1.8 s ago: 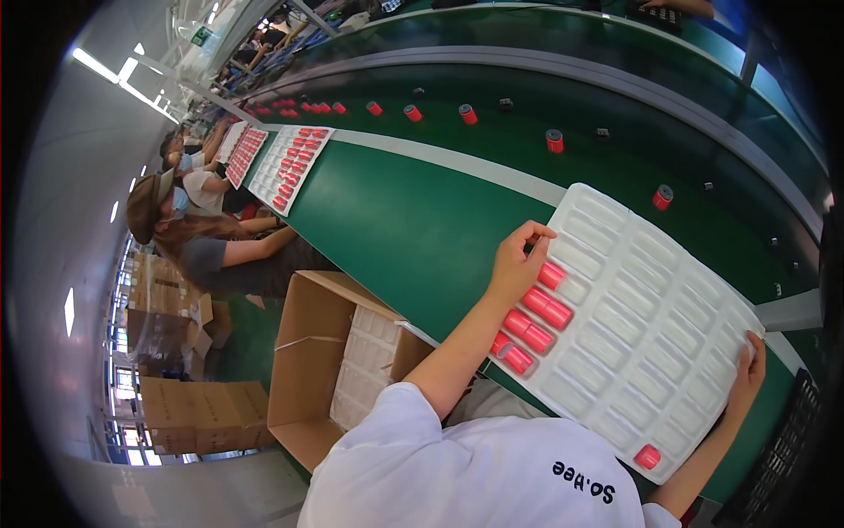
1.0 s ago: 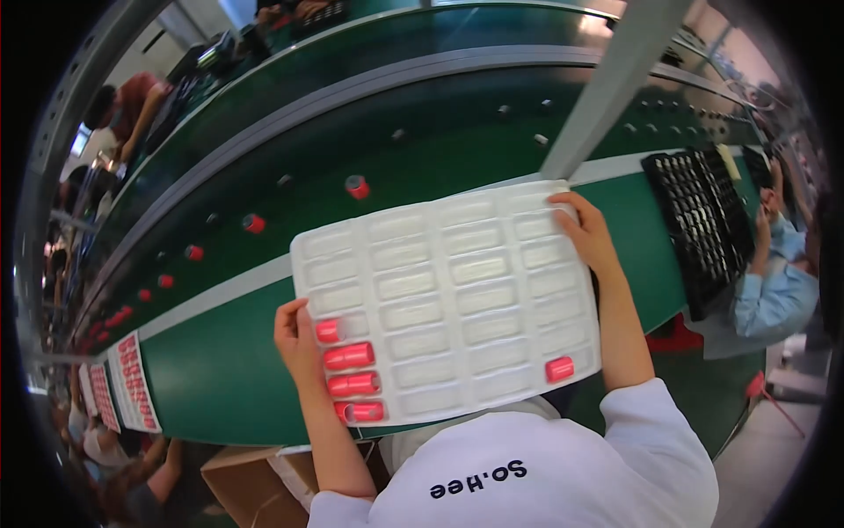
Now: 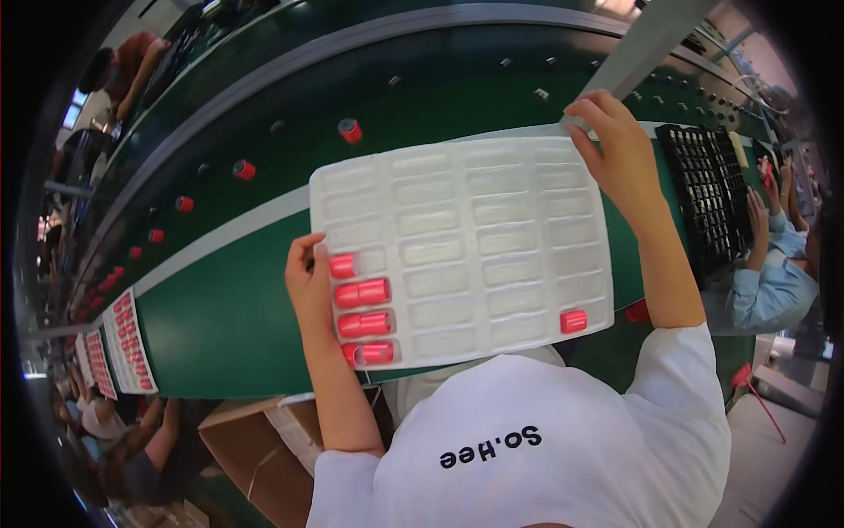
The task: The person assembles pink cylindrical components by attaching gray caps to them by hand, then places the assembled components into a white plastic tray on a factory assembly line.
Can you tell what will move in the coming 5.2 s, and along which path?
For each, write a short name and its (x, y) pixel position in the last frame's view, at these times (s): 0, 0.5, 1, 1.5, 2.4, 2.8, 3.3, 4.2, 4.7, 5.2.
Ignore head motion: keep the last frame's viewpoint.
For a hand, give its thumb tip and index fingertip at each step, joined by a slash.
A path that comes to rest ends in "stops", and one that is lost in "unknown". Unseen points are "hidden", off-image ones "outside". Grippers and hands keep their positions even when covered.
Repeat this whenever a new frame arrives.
white plastic tray: (464, 251) (483, 239) (518, 244) (700, 372) stops
pink cylinder: (572, 321) (573, 318) (560, 320) (484, 250) (435, 238) (474, 258) (527, 287) hidden hidden hidden
left hand: (320, 244)/(320, 236) (316, 246)/(319, 239) (296, 245)/(292, 233) (479, 259)/(462, 220) (437, 232)/(444, 215) (479, 233)/(491, 227) (519, 261)/(523, 276) (536, 231)/(542, 243) (554, 236)/(555, 250) (543, 255)/(540, 275)
right hand: (575, 133)/(576, 121) (581, 327)/(582, 299) (553, 330)/(553, 316) (483, 268)/(492, 253) (519, 201)/(525, 189) (551, 277)/(544, 267) (535, 280)/(540, 274) (529, 264)/(539, 254) (541, 264)/(547, 250) (551, 266)/(546, 257)

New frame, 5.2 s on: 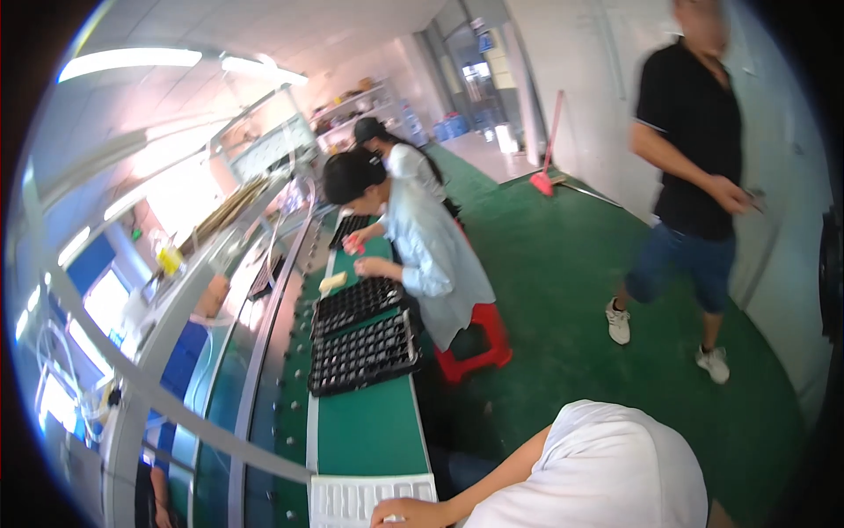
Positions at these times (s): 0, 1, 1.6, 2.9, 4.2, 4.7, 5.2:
left hand: (379, 527)/outside outside outside outside outside outside outside
right hand: (380, 526)/(378, 526) (240, 457)/(233, 457) outside outside outside outside outside

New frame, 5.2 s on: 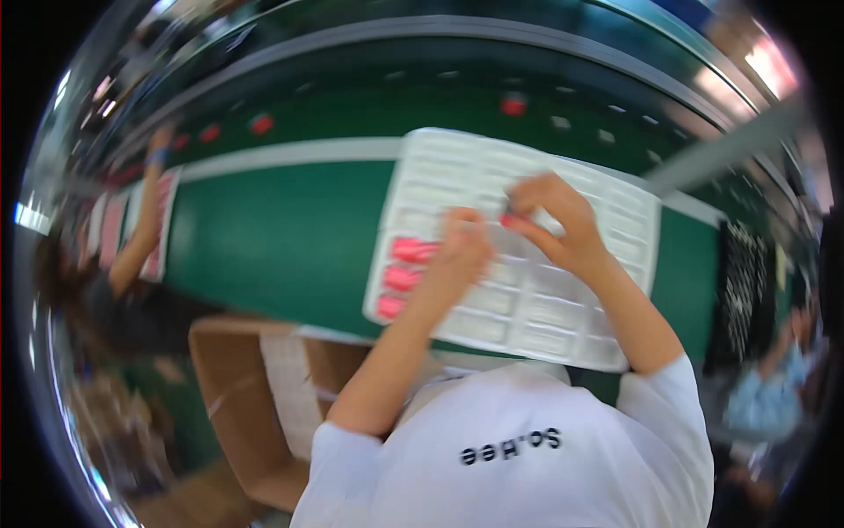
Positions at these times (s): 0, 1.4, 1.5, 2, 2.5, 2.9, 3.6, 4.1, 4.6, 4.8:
pink cylinder: (510, 219) (588, 128) stops
pink cylinder: (429, 252) (437, 261) (446, 260) (532, 242) (544, 243) (587, 136) (591, 133) (598, 128) stops
pink cylinder: (405, 248) (405, 248) (405, 248) (405, 248) (405, 248) (415, 254) (475, 230) (542, 219) (549, 229) (542, 229)
gray cap: (513, 206) (592, 122) stops
gray cap: hidden (616, 139) (620, 155) (599, 231) (575, 234) (587, 189) (599, 123) stops
gray cap: hidden hidden hidden hidden hidden hidden (550, 168) (560, 222) (559, 219) (544, 220)
left hand: (482, 228)/(478, 225) (428, 269)/(442, 250) (438, 270)/(451, 249) (509, 215)/(527, 212) (519, 225)/(525, 220) (410, 259)/(417, 239) (452, 220)/(479, 212) (522, 214)/(532, 198) (527, 221)/(533, 216) (521, 226)/(525, 220)
right hand: (517, 224)/(522, 205) (605, 138)/(601, 127) (606, 154)/(606, 146) (553, 238)/(553, 210) (541, 247)/(547, 227) (584, 133)/(590, 123) (554, 177)/(562, 163) (560, 238)/(563, 216) (560, 231)/(563, 213) (545, 234)/(546, 215)

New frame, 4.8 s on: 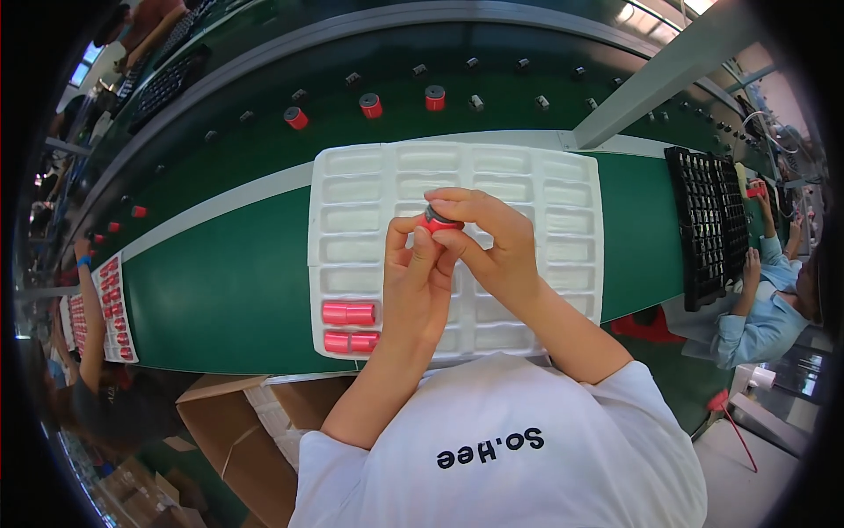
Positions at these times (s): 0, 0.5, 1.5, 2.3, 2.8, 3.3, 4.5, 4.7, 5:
pink cylinder: (439, 224) (412, 188) (349, 109) stops
pink cylinder: (361, 313) (366, 325) (409, 276) (425, 281) (428, 273) (424, 281) (424, 127) (424, 100) (424, 100)
pink cylinder: (334, 313) (334, 313) (334, 313) (334, 313) (334, 313) (334, 313) (344, 286) (367, 243) (407, 232)
gray cap: (440, 213) (415, 181) (346, 101) stops
gray cap: hidden hidden (416, 244) (435, 266) (440, 252) (424, 266) (430, 121) (431, 96) (431, 96)
gray cap: hidden hidden hidden hidden hidden hidden (465, 127) (412, 178) (416, 200)
left hand: (420, 226)/(426, 217) (375, 336)/(373, 313) (372, 239)/(412, 237) (402, 240)/(427, 250) (403, 240)/(427, 251) (408, 247)/(432, 253) (339, 277)/(340, 284) (327, 239)/(352, 212) (367, 227)/(394, 214)
right hand: (449, 225)/(442, 206) (483, 87)/(488, 77) (432, 252)/(425, 241) (450, 276)/(445, 263) (445, 269)/(448, 248) (437, 271)/(419, 256) (450, 121)/(447, 118) (421, 181)/(421, 160) (425, 224)/(431, 202)

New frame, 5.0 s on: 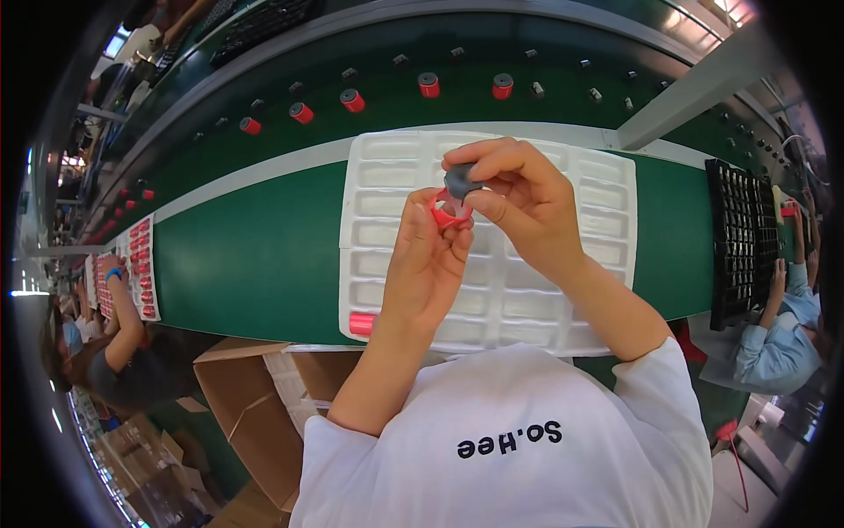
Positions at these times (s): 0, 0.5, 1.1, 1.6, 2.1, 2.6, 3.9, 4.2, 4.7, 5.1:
pink cylinder: (450, 211) (454, 217) (464, 211) (473, 186) hidden hidden (434, 98) stops
pink cylinder: (391, 326) (391, 326) (391, 326) (391, 326) (389, 338) (391, 307) (456, 249) (522, 68) (505, 70) (472, 74)
pink cylinder: (361, 323) (361, 323) (361, 323) (361, 323) (361, 323) (361, 323) (361, 323) (361, 323) (365, 322) (410, 262)
gray cap: (462, 181) (468, 200) (476, 192) (483, 166) hidden hidden (433, 89) stops
gray cap: hidden hidden hidden hidden hidden (472, 97) (469, 242) (472, 201) (475, 131) (476, 74)
gray cap: hidden hidden hidden hidden hidden hidden hidden hidden (490, 84) (420, 244)
left hand: (410, 203)/(438, 193) (435, 216)/(440, 206) (458, 209)/(455, 207) (458, 214)/(444, 204) (381, 349)/(387, 332) (352, 311)/(368, 271) (487, 257)/(462, 223) (382, 301)/(363, 274) (371, 332)/(368, 312) (372, 256)/(406, 235)
right hand: (469, 205)/(476, 183) (474, 213)/(475, 201) (486, 204)/(486, 195) (479, 184)/(486, 165) (461, 84)/(453, 63) (457, 108)/(457, 99) (479, 251)/(482, 234) (520, 62)/(532, 59) (492, 88)/(492, 76) (456, 234)/(463, 211)

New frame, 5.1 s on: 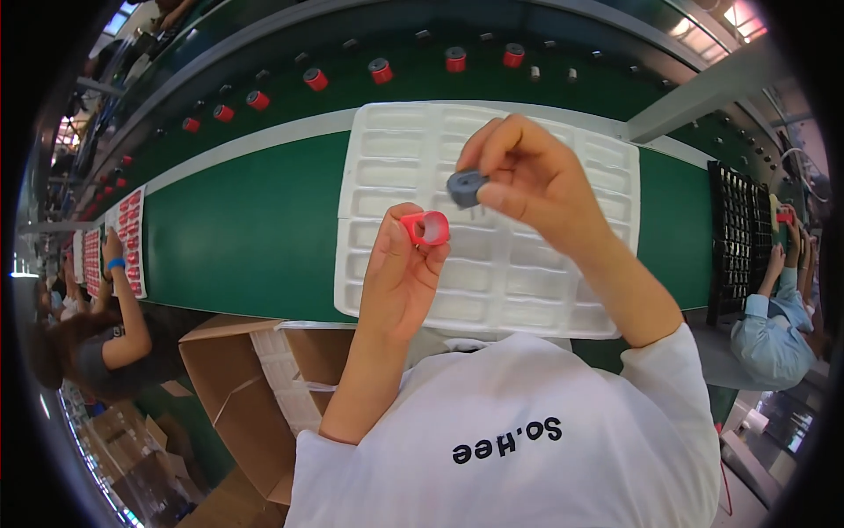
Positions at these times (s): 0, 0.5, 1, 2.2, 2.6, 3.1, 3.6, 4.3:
pink cylinder: (425, 230) (494, 222) (493, 175) (578, 76) stops
gray cap: (466, 187) (524, 211) (509, 159) (578, 66) stops
left hand: (385, 221)/(419, 203) (448, 210)/(472, 200) (475, 199)/(458, 175) unknown
right hand: (483, 197)/(490, 174) (505, 228)/(507, 218) (496, 181)/(507, 162) (577, 117)/(575, 116) (573, 119)/(571, 119) (562, 138)/(561, 137) (569, 141)/(568, 140) (576, 142)/(575, 141)

